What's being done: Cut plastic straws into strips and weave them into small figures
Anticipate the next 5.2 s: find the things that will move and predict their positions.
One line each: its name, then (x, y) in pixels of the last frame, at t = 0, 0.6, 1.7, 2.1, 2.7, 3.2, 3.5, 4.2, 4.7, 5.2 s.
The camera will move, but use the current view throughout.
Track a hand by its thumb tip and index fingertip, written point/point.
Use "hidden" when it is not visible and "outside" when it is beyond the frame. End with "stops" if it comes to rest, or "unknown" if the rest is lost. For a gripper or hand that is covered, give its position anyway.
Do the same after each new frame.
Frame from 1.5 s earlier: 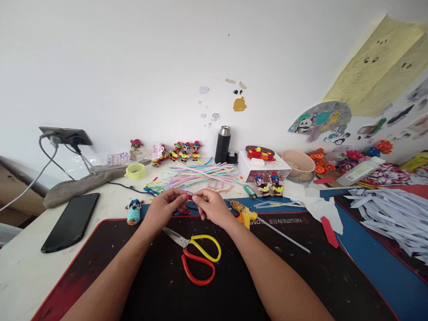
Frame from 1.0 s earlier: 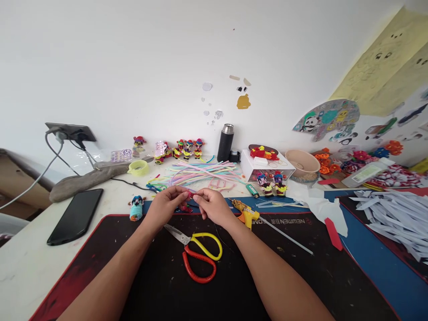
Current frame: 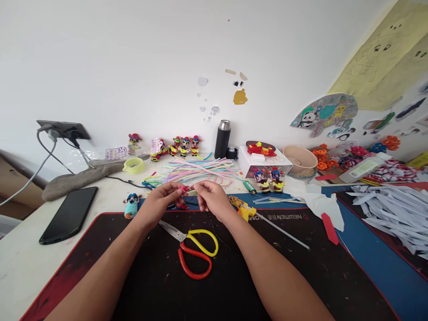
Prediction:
left hand: (186, 190)/(185, 189) (190, 194)/(189, 193) (189, 193)/(186, 190) (190, 193)/(188, 189) (188, 196)/(187, 195) (189, 197)/(190, 194) (188, 197)/(189, 197) (190, 194)/(187, 194) (190, 197)/(186, 197) (191, 198)/(187, 199)
right hand: (192, 184)/(193, 191) (189, 188)/(190, 194) (188, 187)/(192, 196) (187, 191)/(191, 193) (190, 196)/(192, 198) (188, 197)/(190, 197) (188, 199)/(189, 197) (190, 192)/(188, 194) (188, 192)/(189, 196) (186, 193)/(190, 197)

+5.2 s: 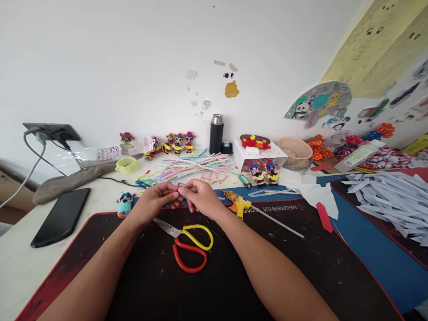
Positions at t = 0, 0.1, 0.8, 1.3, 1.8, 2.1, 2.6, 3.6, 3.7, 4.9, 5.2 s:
left hand: (183, 193)/(180, 195) (184, 192)/(181, 193) (180, 192)/(180, 193) (179, 192)/(182, 193) (179, 194)/(182, 194) (179, 193)/(182, 193) (170, 185)/(172, 183) (177, 192)/(178, 192) (178, 192)/(180, 193) stops
right hand: (178, 189)/(183, 193) (178, 190)/(183, 193) (182, 193)/(184, 196) (184, 193)/(185, 196) (185, 195)/(185, 196) (185, 195)/(186, 196) (186, 191)/(189, 193) (186, 189)/(187, 189) (182, 192)/(183, 191) (185, 193)/(184, 194) (189, 185)/(188, 187)

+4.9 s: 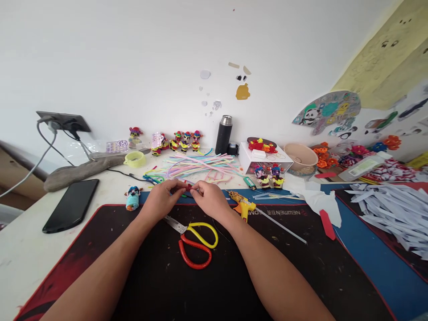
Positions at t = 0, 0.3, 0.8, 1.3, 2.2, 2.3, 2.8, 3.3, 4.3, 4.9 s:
small red straw piece: (189, 186) (191, 186) (191, 184) (156, 165) (158, 165) (159, 165) (156, 165) hidden hidden hidden
left hand: (186, 188)/(188, 188) (187, 189)/(189, 190) (191, 190)/(192, 191) (155, 166)/(157, 165) (156, 165)/(159, 165) (157, 166)/(160, 165) (154, 165)/(156, 164) (187, 162)/(186, 154) unknown
right hand: (192, 191)/(191, 192) (197, 183)/(195, 185) (194, 186)/(192, 189) (203, 173)/(203, 179) (188, 187)/(196, 199) (183, 195)/(193, 206) (188, 192)/(186, 187) (174, 208)/(177, 210) (172, 215)/(176, 214) (172, 217)/(177, 216)

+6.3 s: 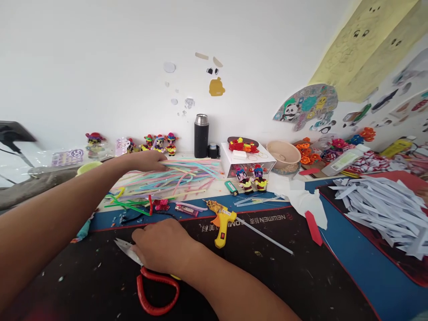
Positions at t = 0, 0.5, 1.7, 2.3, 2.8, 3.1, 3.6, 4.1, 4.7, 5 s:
pile of pastel plastic straws: (169, 177) (170, 179) (170, 179) (171, 179) (179, 179) (180, 178) (176, 178) stops
left hand: (169, 170)/(162, 171) (167, 174)/(167, 167) (171, 171)/(168, 168) (169, 171)/(171, 172) (174, 180)/(173, 179) (173, 185)/(171, 189) (165, 175)/(165, 177) (171, 194)/(173, 196) (147, 181)/(151, 180) (125, 177)/(128, 177)

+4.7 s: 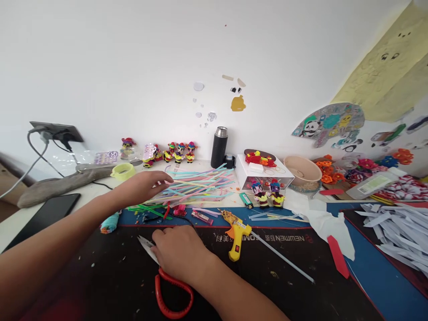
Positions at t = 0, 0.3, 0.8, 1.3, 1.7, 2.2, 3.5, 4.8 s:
left hand: (170, 185)/(172, 184) (152, 179)/(152, 179) (140, 188)/(142, 194) (144, 195)/(151, 198) (149, 179)/(150, 182) (150, 186)/(150, 190) (185, 163)/(184, 163) (152, 195)/(146, 203)
right hand: (150, 251)/(156, 242) (151, 250)/(157, 243) (151, 250)/(158, 244) (152, 249)/(158, 244) (151, 250)/(158, 244) (151, 249)/(158, 244) (148, 255)/(153, 246) (154, 224)/(154, 225)

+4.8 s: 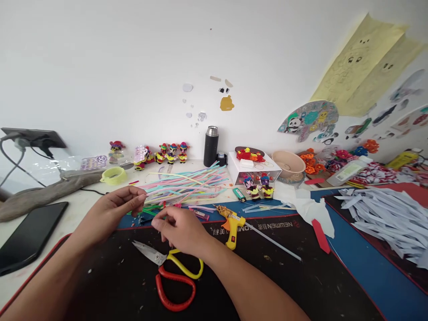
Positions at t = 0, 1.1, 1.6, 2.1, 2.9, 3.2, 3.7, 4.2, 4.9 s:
scissors with red and yellow handles: (171, 267) (171, 267) (171, 267) (171, 267) (171, 267) (171, 267) (162, 272) (168, 271) (177, 249)
long pale pink straw: (142, 193) (165, 187) (152, 190) (151, 219) (119, 184) (77, 184) (76, 180) (78, 178) (68, 182)
left hand: (149, 195)/(143, 203) (132, 192)/(129, 197) (126, 182)/(128, 169) (170, 203)/(177, 199) (173, 183)/(177, 186) (140, 172)/(148, 173) (136, 173)/(150, 175) (134, 175)/(151, 176) (121, 169)/(133, 171)
right hand: (153, 222)/(153, 224) (200, 176)/(193, 185) (189, 182)/(180, 192) (195, 179)/(183, 190) (191, 180)/(180, 192) (162, 205)/(157, 215) (164, 279)/(171, 262) (174, 284)/(178, 265) (178, 233)/(163, 233)

